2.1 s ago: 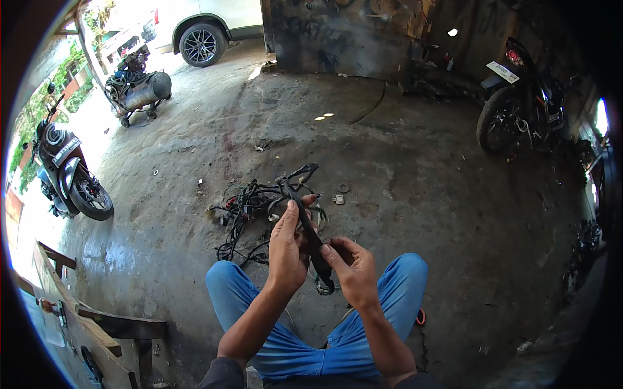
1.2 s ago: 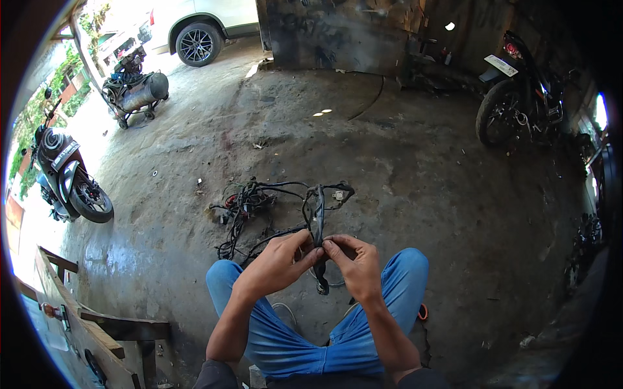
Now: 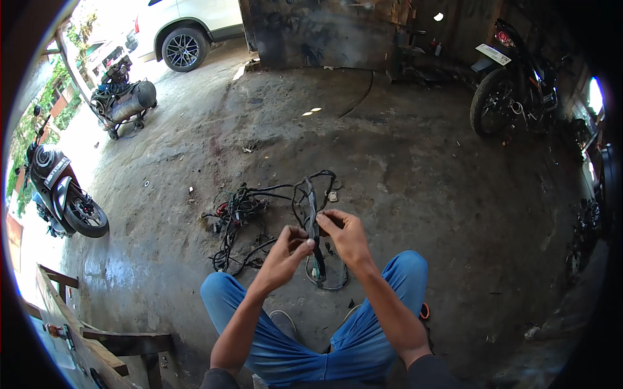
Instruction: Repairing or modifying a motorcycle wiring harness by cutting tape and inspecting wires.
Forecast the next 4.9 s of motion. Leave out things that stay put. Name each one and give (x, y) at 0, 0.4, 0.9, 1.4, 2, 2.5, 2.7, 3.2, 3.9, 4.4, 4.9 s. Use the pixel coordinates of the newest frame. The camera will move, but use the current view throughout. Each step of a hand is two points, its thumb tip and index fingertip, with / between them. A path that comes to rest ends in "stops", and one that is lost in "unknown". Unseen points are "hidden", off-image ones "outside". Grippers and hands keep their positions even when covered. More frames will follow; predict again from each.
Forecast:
black motorcycle wiring harness: (307, 214) (304, 218) (305, 220) (312, 224) (310, 225) (309, 224) (310, 223) (312, 224) (290, 207) (294, 208) (297, 215)
orange-handled scissors: (424, 311) (424, 311) (424, 311) (424, 311) (424, 311) (424, 311) (424, 311) hidden hidden hidden (324, 289)
left hand: (312, 244)/(311, 242) (300, 233)/(310, 231) (306, 235)/(308, 236) (317, 238)/(319, 241) (309, 233)/(314, 239) (308, 233)/(311, 239) (308, 232)/(311, 237) (312, 246)/(322, 238) (289, 225)/(295, 214) (286, 226)/(287, 223) (296, 228)/(299, 231)
right hand: (319, 218)/(316, 220) (313, 255)/(318, 239) (308, 258)/(316, 244) (315, 249)/(324, 248) (319, 257)/(317, 253) (306, 262)/(314, 250) (308, 261)/(314, 251) (410, 228)/(412, 217) (414, 304)/(419, 302) (440, 286)/(441, 289) (326, 282)/(306, 287)

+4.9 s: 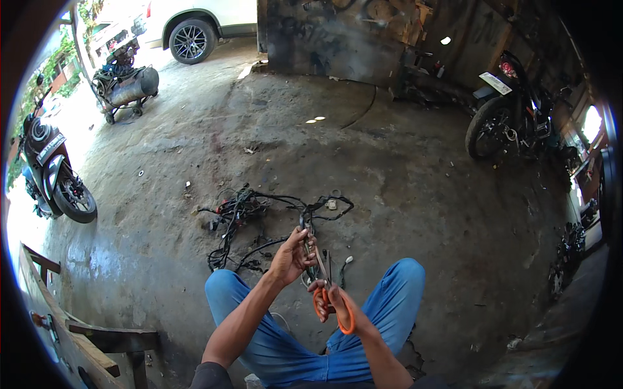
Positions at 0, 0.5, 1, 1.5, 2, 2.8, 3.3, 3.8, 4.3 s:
orange-handled scissors: (328, 292) (323, 287) (324, 288) (324, 280) (340, 277) (351, 272) hidden hidden hidden
left hand: (304, 232)/(307, 235) (301, 229)/(312, 236) (303, 231)/(314, 238) (308, 235)/(317, 241) (314, 236)/(323, 246) (314, 240)/(322, 236) (318, 246)/(314, 243) (320, 250)/(315, 245) (313, 246)/(308, 241)
right hand: (337, 285)/(312, 289) (322, 277)/(304, 291) (320, 281)/(310, 291) (322, 272)/(315, 279) (366, 257)/(332, 281) (376, 251)/(350, 272) (406, 300)/(408, 298) (375, 225)/(379, 227) (319, 244)/(321, 245)

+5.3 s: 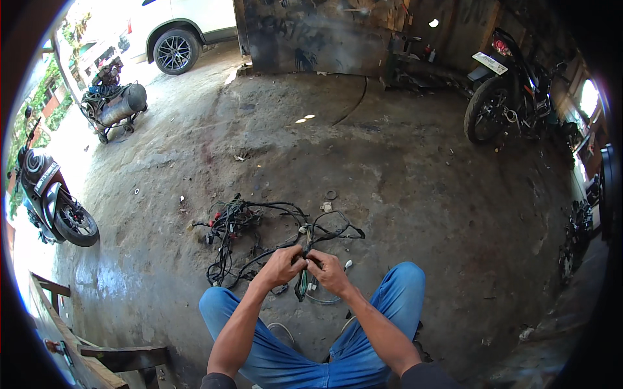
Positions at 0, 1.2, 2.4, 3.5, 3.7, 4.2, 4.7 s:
black motorcycle wiring harness: (305, 233) (303, 234) (302, 237) (307, 236) (309, 236) (307, 237) (294, 244)
left hand: (303, 260)/(296, 257) (291, 249)/(285, 251) (301, 260)/(294, 261) (293, 255)/(294, 258) (299, 258)/(301, 262) (300, 262)/(296, 272) (243, 217)/(244, 223)
right hand: (306, 262)/(308, 262) (307, 251)/(308, 253) (307, 266)/(307, 266) (314, 259)/(311, 263) (317, 256)/(316, 262) (317, 252)/(317, 252) (316, 256)/(314, 250)

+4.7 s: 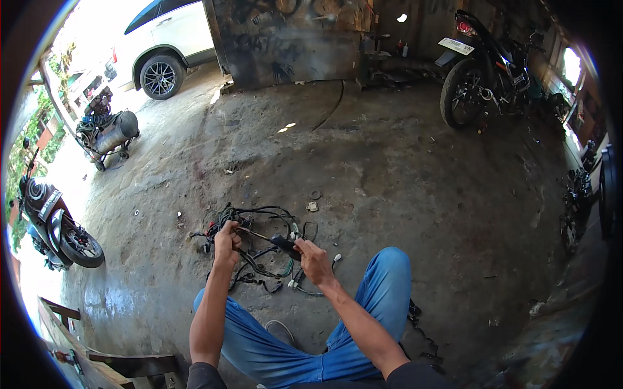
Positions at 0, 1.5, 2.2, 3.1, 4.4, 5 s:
black motorcycle wiring harness: (279, 240) (279, 244) (258, 239) (260, 241) (277, 234) (284, 236)
left hand: (231, 220)/(233, 226) (253, 250)/(256, 250) (239, 213)/(252, 221) (248, 220)/(259, 233) (270, 236)/(266, 226) (300, 257)/(292, 240)
right hand: (301, 249)/(298, 244) (320, 236)/(321, 239) (312, 269)/(309, 265) (278, 264)/(284, 257) (300, 249)/(300, 254) (303, 247)/(306, 246)

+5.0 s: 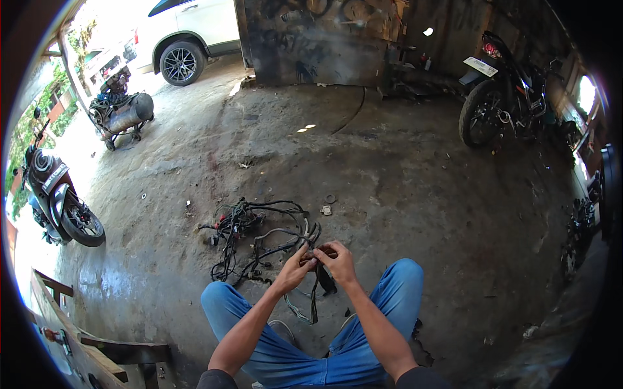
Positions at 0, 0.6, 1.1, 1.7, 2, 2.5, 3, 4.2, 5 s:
left hand: (314, 259)/(306, 241) (309, 254)/(315, 248) (302, 248)/(298, 247) (296, 244)/(306, 251) (297, 237)/(306, 241) (294, 237)/(300, 239) (290, 236)/(297, 240) (309, 247)/(312, 239) (298, 240)/(301, 252)
right hand: (318, 249)/(321, 249) (314, 251)/(311, 252) (306, 258)/(305, 251) (310, 253)/(321, 245) (309, 259)/(314, 246) (316, 248)/(319, 245) (311, 250)/(301, 251) (315, 252)/(319, 241) (308, 252)/(310, 243)

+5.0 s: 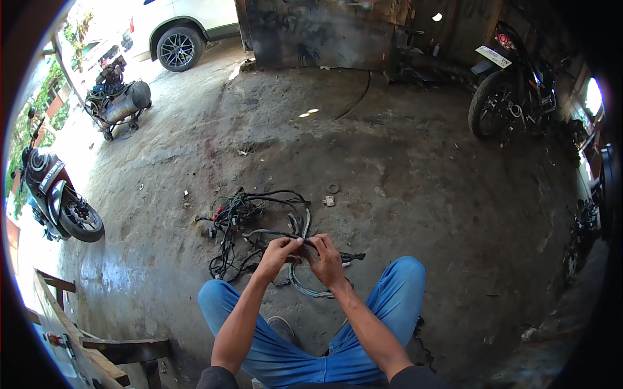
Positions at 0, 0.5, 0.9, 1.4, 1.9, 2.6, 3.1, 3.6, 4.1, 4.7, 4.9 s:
left hand: (297, 236)/(301, 249) (304, 238)/(312, 238) (305, 241)/(313, 238) (302, 235)/(306, 233) (300, 231)/(304, 229) (301, 231)/(304, 239) (314, 243)/(311, 244) (302, 232)/(306, 237) (296, 232)/(300, 242) (301, 246)/(307, 247) (290, 238)/(301, 240)
right hand: (309, 249)/(310, 240) (313, 243)/(312, 247) (310, 246)/(307, 251) (315, 245)/(316, 245) (313, 245)/(314, 239) (310, 252)/(309, 243) (317, 243)/(316, 247) (320, 248)/(318, 236) (312, 247)/(307, 238) (315, 245)/(314, 248) (320, 257)/(314, 241)

